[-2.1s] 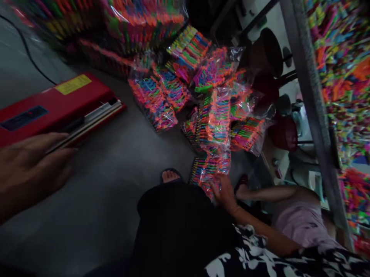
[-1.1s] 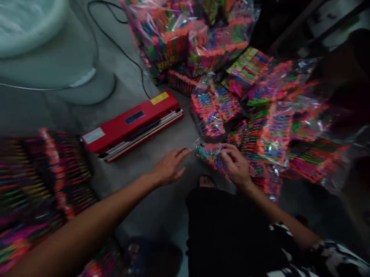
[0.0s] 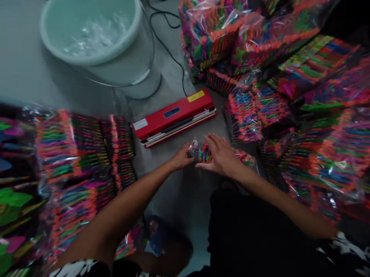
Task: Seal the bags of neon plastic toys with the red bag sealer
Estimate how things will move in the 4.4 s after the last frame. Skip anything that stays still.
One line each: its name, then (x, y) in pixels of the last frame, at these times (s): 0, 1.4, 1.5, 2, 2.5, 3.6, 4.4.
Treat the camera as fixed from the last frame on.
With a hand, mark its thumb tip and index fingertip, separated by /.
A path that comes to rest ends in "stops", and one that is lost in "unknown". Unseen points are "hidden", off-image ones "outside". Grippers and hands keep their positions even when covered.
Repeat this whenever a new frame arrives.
clear bag of neon plastic toys: (220, 158) (192, 168) (193, 167) (190, 158) (191, 158) hidden (189, 154)
right hand: (200, 163)/(206, 138) (195, 134)/(197, 136) (194, 132)/(197, 134) (194, 124)/(195, 126) (195, 123)/(198, 124) (178, 122)/(183, 123) (180, 123)/(183, 124)

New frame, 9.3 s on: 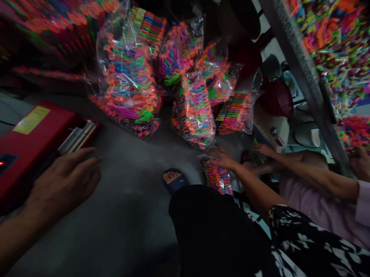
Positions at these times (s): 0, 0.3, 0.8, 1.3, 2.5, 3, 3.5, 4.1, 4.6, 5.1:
clear bag of neon plastic toys: (217, 174) (216, 175) (216, 176) (174, 186) (51, 245) (16, 242) (9, 249) (0, 257) (18, 242) (23, 243)
left hand: (99, 171)/(107, 160) (128, 175)/(135, 166) (133, 181)/(140, 172) (152, 198)/(169, 178) outside outside outside outside outside outside
right hand: (209, 162)/(209, 152) (211, 161)/(209, 156) (223, 170)/(225, 171) (190, 207)/(195, 211) (97, 199)/(104, 197) (36, 220)/(3, 169) outside (7, 226)/(53, 199) outside outside/(1, 231)

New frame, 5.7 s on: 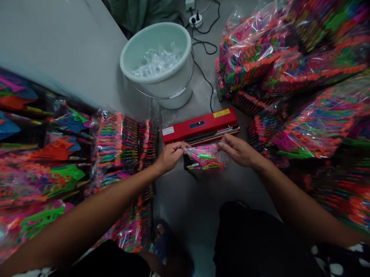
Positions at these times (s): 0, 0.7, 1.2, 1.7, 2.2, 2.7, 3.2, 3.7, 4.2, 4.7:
clear bag of neon plastic toys: (204, 158) (213, 169) (212, 166) stops
left hand: (182, 151)/(184, 154) (190, 149)/(190, 152) (186, 147)/(186, 149) (184, 145)/(184, 146) (188, 145)/(189, 150) (186, 144)/(188, 149) unknown
right hand: (219, 145)/(223, 149) (213, 137)/(215, 142) (217, 135)/(221, 137) (216, 140)/(219, 142) (220, 135)/(222, 138) (229, 133)/(228, 134) (200, 137)/(204, 138) stops

